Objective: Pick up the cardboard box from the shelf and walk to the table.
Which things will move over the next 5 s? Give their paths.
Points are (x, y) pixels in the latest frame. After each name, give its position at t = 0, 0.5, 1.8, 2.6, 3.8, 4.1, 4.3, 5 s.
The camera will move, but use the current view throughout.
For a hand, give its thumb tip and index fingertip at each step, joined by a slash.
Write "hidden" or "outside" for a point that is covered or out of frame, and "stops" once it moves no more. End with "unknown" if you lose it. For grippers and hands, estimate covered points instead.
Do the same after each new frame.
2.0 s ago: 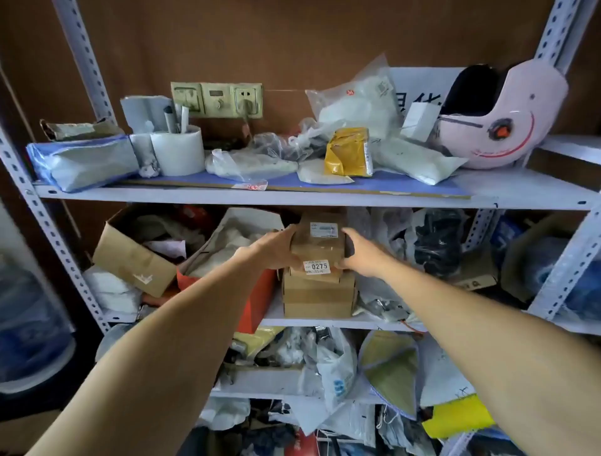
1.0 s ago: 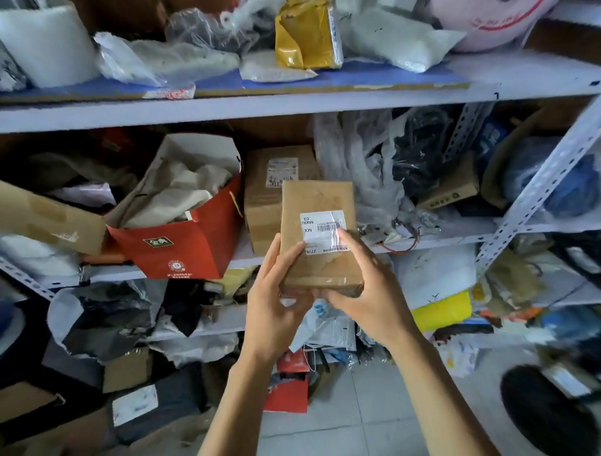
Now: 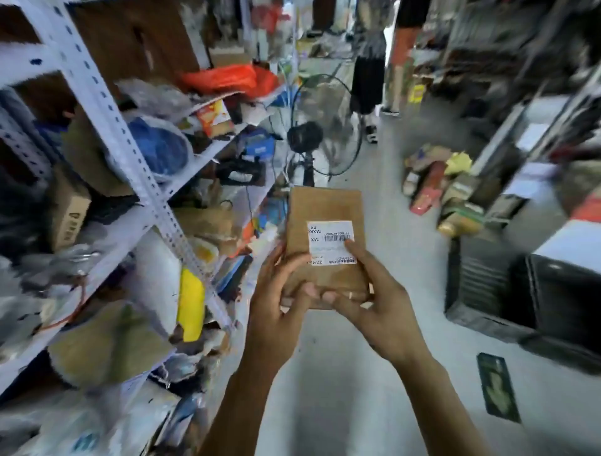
small taped cardboard box with white label: (326, 244) (478, 203) outside outside outside outside outside outside
left hand: (309, 280)/(310, 253) (453, 211)/(466, 196) outside outside outside outside outside outside
right hand: (325, 296)/(345, 243) (462, 228)/(497, 202) outside outside outside outside outside outside

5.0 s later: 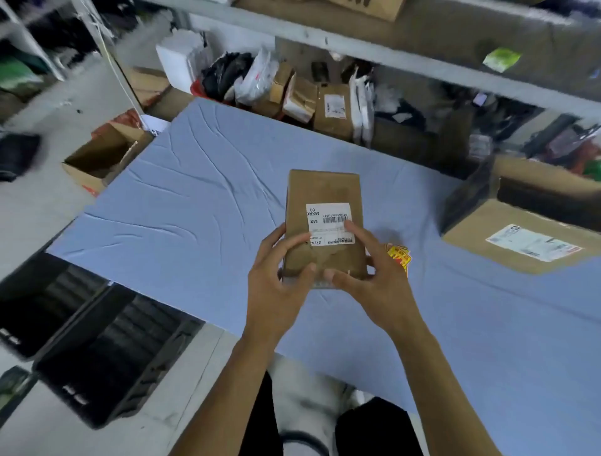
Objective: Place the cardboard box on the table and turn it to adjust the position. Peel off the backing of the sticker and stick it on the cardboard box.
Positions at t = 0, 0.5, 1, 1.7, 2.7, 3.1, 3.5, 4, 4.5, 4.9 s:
small taped cardboard box with white label: (325, 227) (330, 297) (323, 285) (312, 250) stops
yellow and red fragile sticker: hidden (395, 268) (395, 268) (395, 268) (395, 268) (396, 259) (402, 266) (351, 304) (329, 314) (327, 309)
left hand: (310, 260)/(308, 232) (324, 323)/(322, 296) (350, 335)/(321, 292) (282, 264)/(281, 235) (384, 306)/(387, 289) (386, 261)/(388, 243) (392, 269)/(399, 258) (344, 300)/(350, 302) (325, 303)/(331, 304) (329, 308)/(326, 306)
right hand: (326, 273)/(343, 226) (329, 327)/(344, 287) (339, 311)/(338, 280) (326, 276)/(340, 246) (395, 294)/(407, 273) (395, 263)/(404, 257) (401, 270)/(407, 267) (351, 298)/(353, 305) (337, 305)/(333, 310) (339, 309)/(333, 315)

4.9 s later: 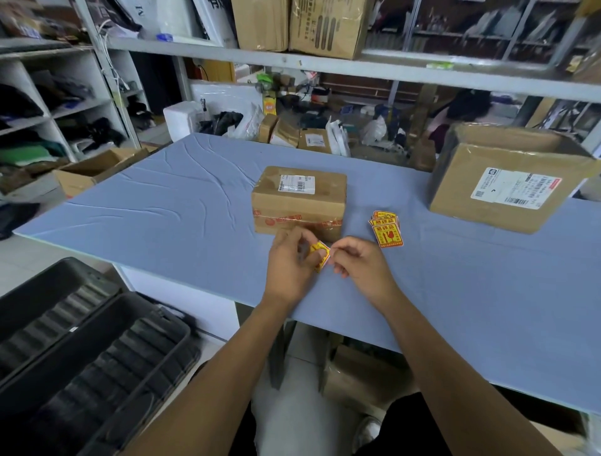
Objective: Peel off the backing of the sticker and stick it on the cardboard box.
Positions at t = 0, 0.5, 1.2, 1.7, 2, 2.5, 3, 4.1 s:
yellow and red fragile sticker: (320, 254) (328, 248) (326, 252) (319, 245) (319, 244) (322, 248) (326, 230) (324, 226)
white sticker backing paper: hidden hidden (331, 254) (349, 247) hidden hidden hidden hidden
left hand: (322, 251)/(318, 245) (320, 251)/(324, 254) (319, 248)/(326, 252) (298, 243)/(301, 243) (296, 240)/(304, 244) (300, 243)/(308, 246) (312, 226)/(307, 212) (314, 213)/(301, 216)
right hand: (334, 253)/(327, 255) (333, 252)/(322, 254) (334, 254)/(324, 255) (369, 252)/(363, 256) (366, 245)/(371, 253) (330, 251)/(331, 253) (336, 232)/(336, 233) (333, 222)/(345, 214)

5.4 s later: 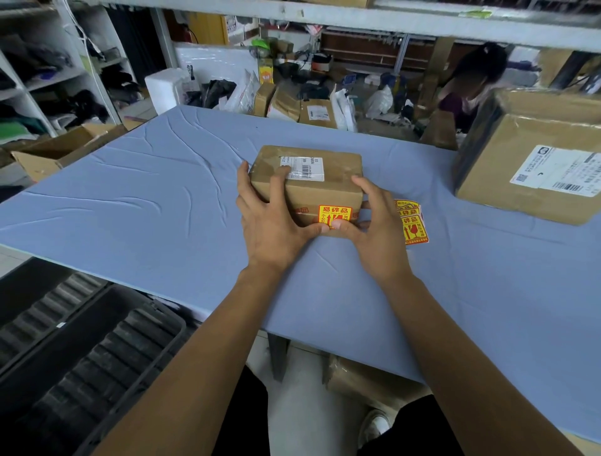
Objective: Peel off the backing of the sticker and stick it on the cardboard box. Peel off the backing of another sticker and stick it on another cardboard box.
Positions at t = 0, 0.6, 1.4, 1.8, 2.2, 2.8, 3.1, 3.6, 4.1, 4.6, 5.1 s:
white sticker backing paper: hidden hidden (392, 263) (395, 265) (397, 267) (395, 272) (389, 276) (449, 250) (570, 84) hidden hidden
left hand: (335, 223)/(288, 169) (334, 217)/(288, 170) (314, 232)/(296, 203) (400, 269)/(407, 259) (387, 262)/(397, 260) (387, 261)/(395, 264) (383, 265)/(399, 267) (446, 249)/(452, 251) (550, 77)/(562, 86) (499, 115)/(501, 125) (301, 202)/(286, 158)
right hand: (334, 217)/(355, 176) (343, 209)/(357, 177) (405, 254)/(401, 235) (412, 275)/(399, 269) (407, 266)/(406, 268) (400, 276)/(398, 270) (392, 276)/(406, 279) (458, 250)/(446, 252) outside outside/(596, 117) (398, 193)/(385, 190)

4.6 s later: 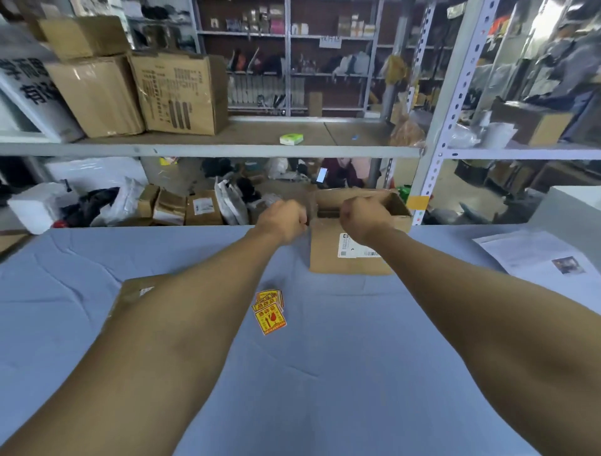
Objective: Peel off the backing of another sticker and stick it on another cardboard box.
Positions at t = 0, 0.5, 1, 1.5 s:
small taped cardboard box with white label: (136, 293) (136, 293) (168, 317) (251, 369)
yellow and red fragile sticker: (197, 333) (197, 333) (201, 333) (287, 375)
left hand: (299, 228)/(304, 233) (148, 344)/(141, 296) (131, 349)/(137, 303) (195, 379)/(212, 338)
right hand: (351, 212)/(351, 224) (235, 307)/(229, 303) (200, 336)/(202, 291) (286, 371)/(291, 334)

